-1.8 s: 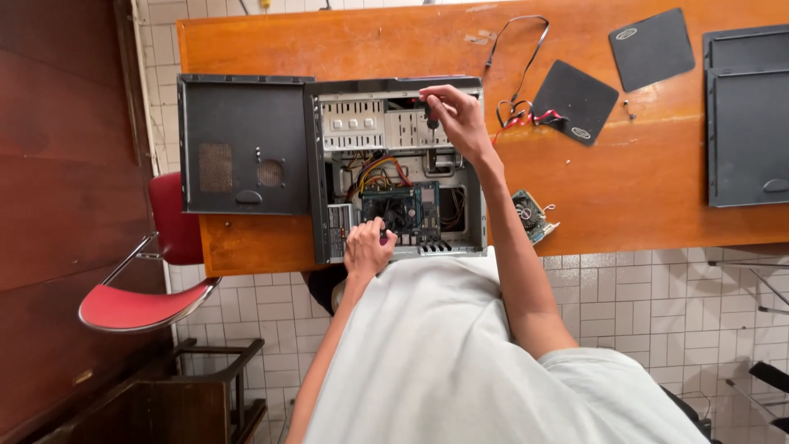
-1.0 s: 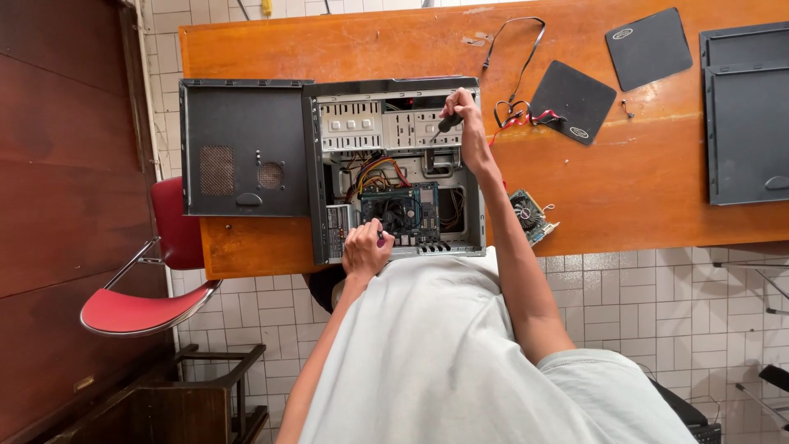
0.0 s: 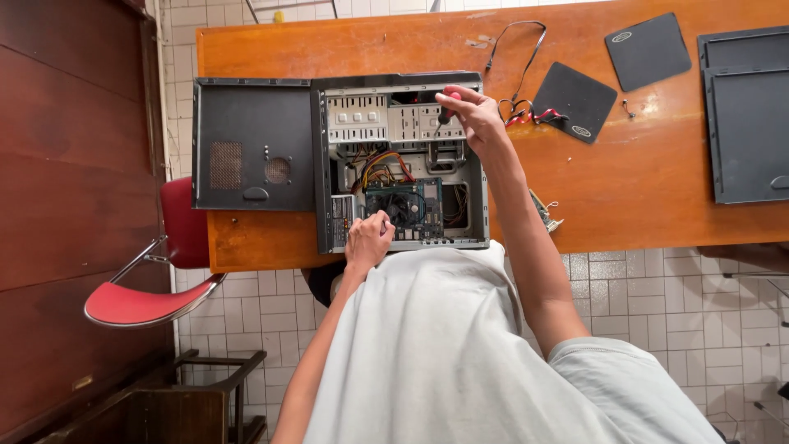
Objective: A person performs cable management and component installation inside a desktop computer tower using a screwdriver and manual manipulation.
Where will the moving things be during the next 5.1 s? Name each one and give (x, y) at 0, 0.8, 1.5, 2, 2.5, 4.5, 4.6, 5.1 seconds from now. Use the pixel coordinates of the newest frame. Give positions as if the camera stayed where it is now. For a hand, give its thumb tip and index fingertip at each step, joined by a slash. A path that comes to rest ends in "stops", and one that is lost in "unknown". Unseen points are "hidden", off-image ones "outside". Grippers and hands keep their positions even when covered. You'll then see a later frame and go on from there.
right hand: (434, 100)/(444, 89) (442, 108)/(455, 85) (426, 121)/(433, 98) (430, 100)/(454, 97) (430, 99)/(439, 91) (469, 82)/(458, 78) (466, 86)/(456, 81) (465, 90)/(455, 89)

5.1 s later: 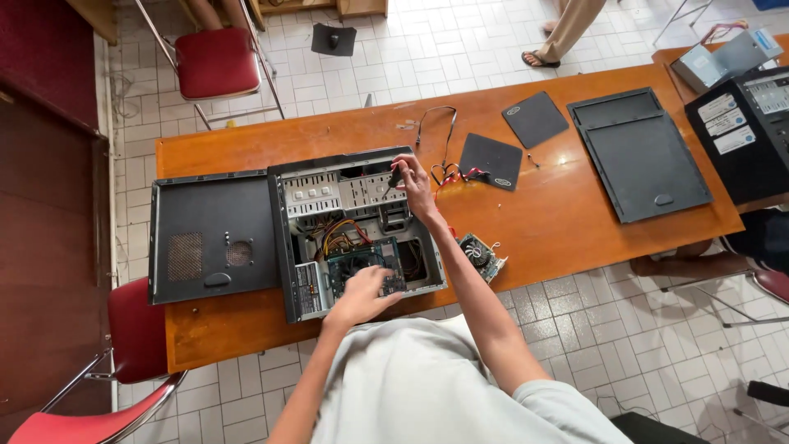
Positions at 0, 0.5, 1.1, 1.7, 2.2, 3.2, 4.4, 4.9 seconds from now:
screwdriver with red and black handle: (393, 180) (394, 180) (393, 172) hidden hidden (376, 175) (374, 175) (380, 178)
left hand: (401, 298)/(393, 275) (362, 312)/(359, 300) (377, 311)/(370, 300) (369, 310)/(367, 295) (369, 308)/(363, 292) stops
right hand: (399, 160)/(391, 160) (388, 156)/(384, 166) (379, 160)/(378, 172) (378, 171)/(372, 158) (386, 184)/(371, 160) (373, 167)/(378, 163) (372, 154)/(374, 151) (382, 181)/(385, 166)

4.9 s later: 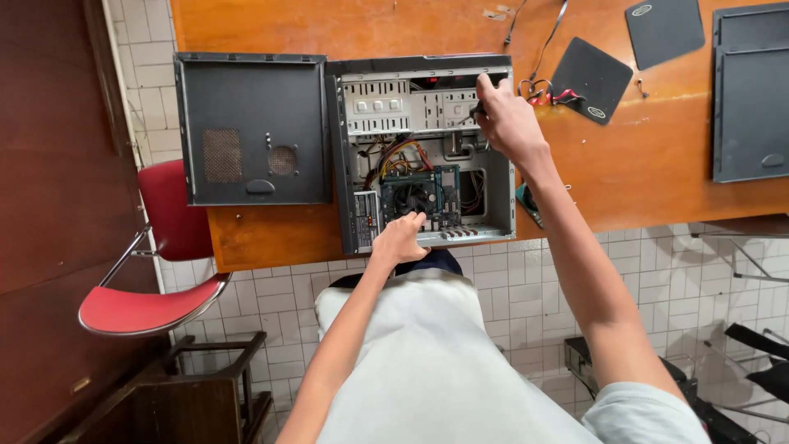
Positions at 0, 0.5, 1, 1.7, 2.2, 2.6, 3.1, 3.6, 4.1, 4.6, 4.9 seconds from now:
right hand: (477, 114)/(487, 96) (469, 110)/(489, 87) (480, 119)/(484, 91) (461, 93)/(486, 76) (470, 93)/(485, 86) (474, 88)/(489, 83) (470, 94)/(485, 90) (460, 102)/(478, 95) (461, 98)/(473, 92) (468, 87)/(486, 71) (467, 103)/(479, 87)

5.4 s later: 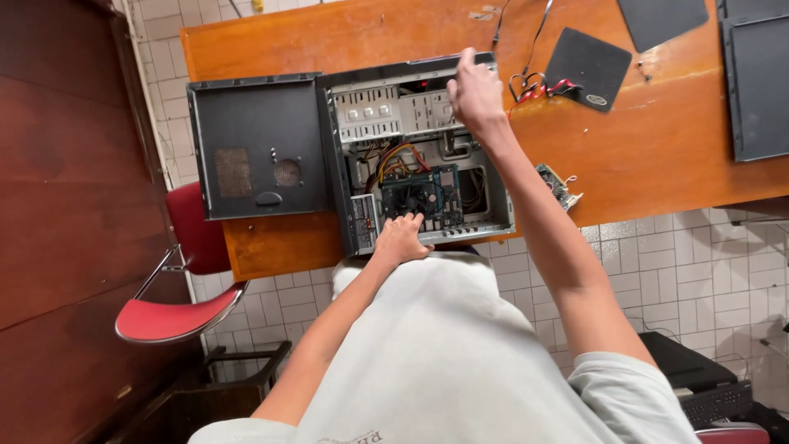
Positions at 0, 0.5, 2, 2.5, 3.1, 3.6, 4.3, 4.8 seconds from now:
right hand: (453, 83)/(467, 61) (464, 79)/(484, 64) (465, 100)/(474, 85) (467, 100)/(464, 89) (464, 96)/(461, 99) (476, 98)/(473, 112) (466, 85)/(470, 91) (469, 128)/(467, 106)

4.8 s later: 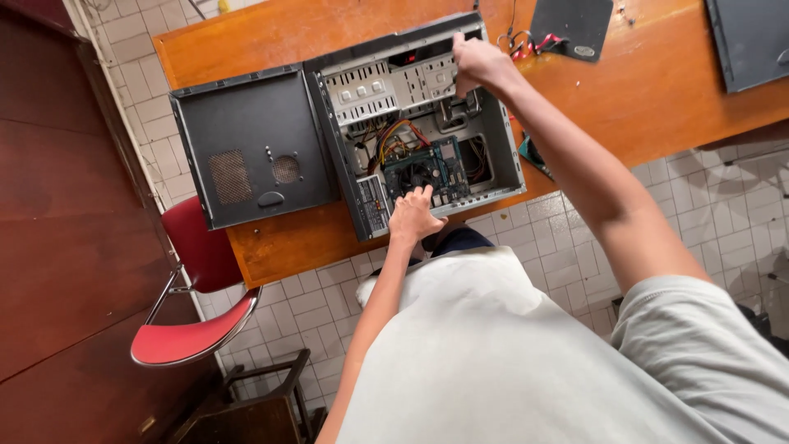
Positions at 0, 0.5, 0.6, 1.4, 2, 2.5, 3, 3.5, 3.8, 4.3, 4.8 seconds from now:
screwdriver with red and black handle: (457, 76) (458, 67) (457, 65) (468, 67) (453, 72) (450, 74) (447, 75) (451, 60) (462, 65) (456, 60) (452, 68)
left hand: (447, 220)/(429, 197) (448, 218)/(429, 194) (448, 218)/(429, 194) (447, 219)/(429, 194) (446, 220)/(428, 196) (446, 219)/(429, 197) (447, 219)/(429, 195) (447, 217)/(430, 192) (447, 217)/(428, 194) (449, 219)/(432, 189) (498, 243)/(547, 250)
right hand: (467, 88)/(461, 66) (462, 54)/(456, 46) (467, 48)/(454, 54) (449, 65)/(481, 48) (463, 62)/(458, 65) (454, 55)/(449, 67) (466, 54)/(459, 63) (456, 42)/(456, 39) (463, 51)/(479, 33) (456, 42)/(466, 11) (459, 50)/(462, 36)

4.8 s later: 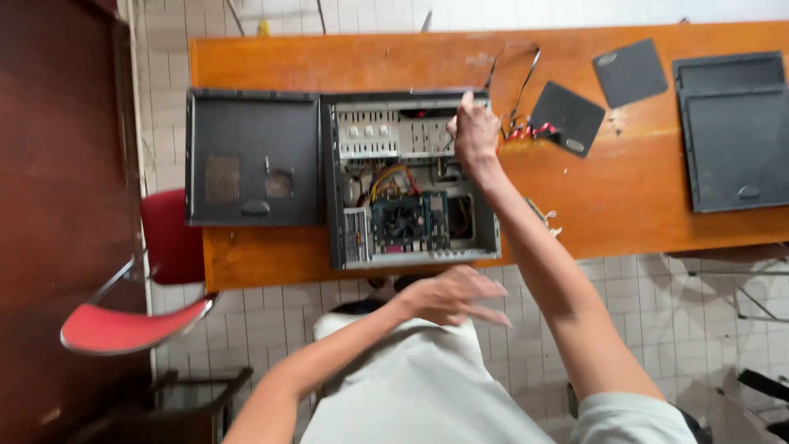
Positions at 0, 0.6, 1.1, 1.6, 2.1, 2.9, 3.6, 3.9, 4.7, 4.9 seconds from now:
screwdriver with red and black handle: (454, 133) (460, 125) (462, 132) (445, 145) (454, 138) (458, 136) (447, 142) (464, 131) (474, 137) (474, 138)
left hand: (463, 302)/(507, 320) (463, 292)/(477, 285) (450, 270)/(431, 246) (450, 273)/(433, 244) (452, 270)/(434, 235) (453, 272)/(434, 236) (451, 272)/(431, 237) (449, 270)/(430, 234) (453, 268)/(434, 237) (453, 269)/(435, 239)
right hand: (463, 120)/(468, 109) (466, 125)/(468, 99) (458, 131)/(471, 121) (448, 139)/(451, 138) (453, 122)/(461, 128) (473, 119)/(469, 132) (463, 132)/(457, 134) (473, 134)/(468, 130) (473, 143)/(474, 135) (472, 143)/(475, 137)

